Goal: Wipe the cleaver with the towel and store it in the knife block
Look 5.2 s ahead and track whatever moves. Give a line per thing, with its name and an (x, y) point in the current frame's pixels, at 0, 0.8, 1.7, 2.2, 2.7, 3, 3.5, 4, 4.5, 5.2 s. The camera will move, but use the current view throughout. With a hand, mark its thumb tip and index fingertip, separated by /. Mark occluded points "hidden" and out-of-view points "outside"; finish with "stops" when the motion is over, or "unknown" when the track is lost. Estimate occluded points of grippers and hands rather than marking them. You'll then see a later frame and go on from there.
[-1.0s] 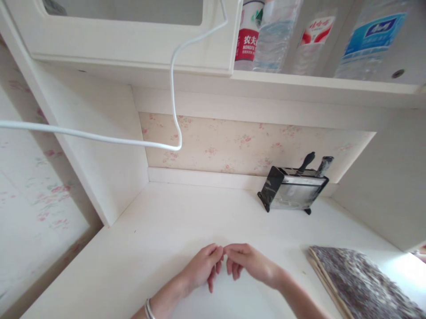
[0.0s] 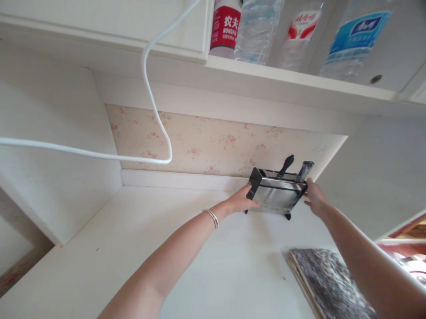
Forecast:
steel and black knife block: (276, 193) (223, 194) (211, 196) stops
black-handled honing steel: (285, 167) (230, 166) (219, 163) (219, 137) (226, 122) (209, 145) (118, 271) outside outside outside
steel cleaver: (304, 171) (247, 171) (235, 171) (235, 171) (235, 171) (235, 171) (235, 171) (230, 168) (231, 144) (111, 278)
left hand: (261, 205)/(261, 189) (206, 195)/(204, 179) (222, 164)/(219, 164) (224, 128)/(219, 128) (233, 112)/(228, 108) (216, 148)/(210, 138) (104, 291)/(128, 277) outside outside outside
right hand: (305, 180)/(300, 183) (247, 194)/(249, 190) (234, 248)/(231, 247) (236, 253)/(230, 252) (235, 254)/(230, 253) (235, 251)/(230, 250) (233, 187)/(236, 177) (226, 166)/(229, 164) (239, 130)/(239, 126) outside

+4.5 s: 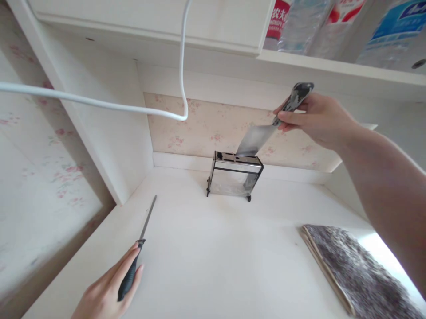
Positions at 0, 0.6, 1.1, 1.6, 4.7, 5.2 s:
black-handled honing steel: (140, 245) (132, 245) (131, 241) (135, 242) stops
steel cleaver: (268, 127) (174, 221) (162, 233) stops
gray-brown patterned towel: (354, 270) (354, 270) (354, 270) (354, 270) hidden (240, 253)
left hand: (138, 275)/(140, 249) (127, 275)/(130, 249) (125, 272)/(130, 247) (127, 272)/(131, 245) (138, 208)/(136, 205) (141, 209)/(140, 205)
right hand: (279, 114)/(277, 111) (181, 252)/(171, 255) (157, 269)/(154, 271) (156, 269)/(156, 270) unknown

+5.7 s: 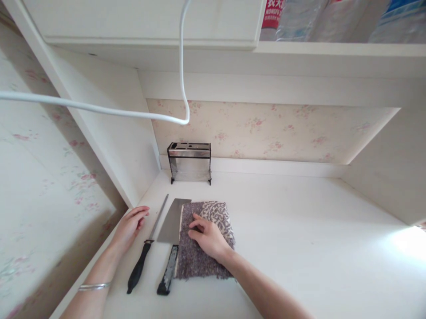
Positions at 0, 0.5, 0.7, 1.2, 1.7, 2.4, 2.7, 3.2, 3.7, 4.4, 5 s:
right hand: (191, 233)/(188, 229) (225, 280)/(209, 246) (234, 259)/(214, 235) (215, 272)/(205, 241) (238, 228)/(233, 230) (249, 224)/(245, 225) stops

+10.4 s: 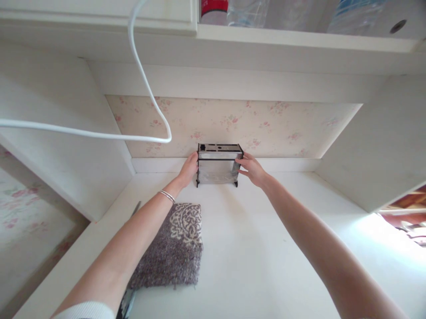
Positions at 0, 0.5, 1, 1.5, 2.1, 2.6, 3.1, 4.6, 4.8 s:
steel cleaver: (126, 300) (126, 300) (126, 300) (113, 284) (167, 244) (203, 230) (205, 233) (196, 264) (209, 252)
gray-brown patterned towel: (172, 245) (170, 244) (183, 239) (199, 224) (228, 218) (229, 239) (226, 241) (251, 219) (219, 245)
left hand: (197, 153)/(201, 153) (148, 205)/(147, 201) (126, 297)/(123, 301) (137, 275)/(127, 289) (179, 255)/(178, 251) (202, 263)/(200, 253) (208, 274)/(205, 260) (175, 261)/(189, 264) (179, 252)/(189, 267)
right hand: (236, 161)/(237, 153) (205, 223)/(192, 208) (205, 255)/(190, 235) (211, 243)/(203, 228) (240, 220)/(239, 217) (239, 217)/(223, 220) (221, 243)/(218, 243) (266, 216)/(254, 214) (228, 246)/(220, 238)

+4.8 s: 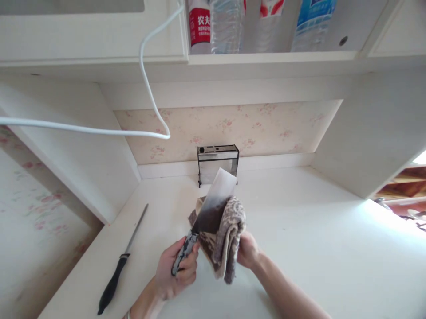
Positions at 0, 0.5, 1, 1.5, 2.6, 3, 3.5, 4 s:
steel cleaver: (208, 213) (214, 215) (219, 233) (211, 225) (213, 213) (214, 213) (217, 224) (221, 231)
gray-brown patterned towel: (223, 235) (227, 228) (254, 213) (264, 207) (221, 235) (223, 234) (239, 220) (255, 210)
left hand: (187, 238)/(196, 250) (197, 233)/(207, 245) (199, 241)/(208, 259) (192, 244)/(199, 251) (190, 236)/(202, 248) (194, 237)/(205, 252) (198, 241)/(210, 256) (199, 245)/(209, 263)
right hand: (229, 229)/(223, 225) (228, 220)/(227, 215) (256, 202)/(253, 200) (275, 199)/(265, 194) (230, 227)/(220, 228) (218, 227)/(216, 223) (238, 210)/(237, 206) (255, 203)/(252, 202)

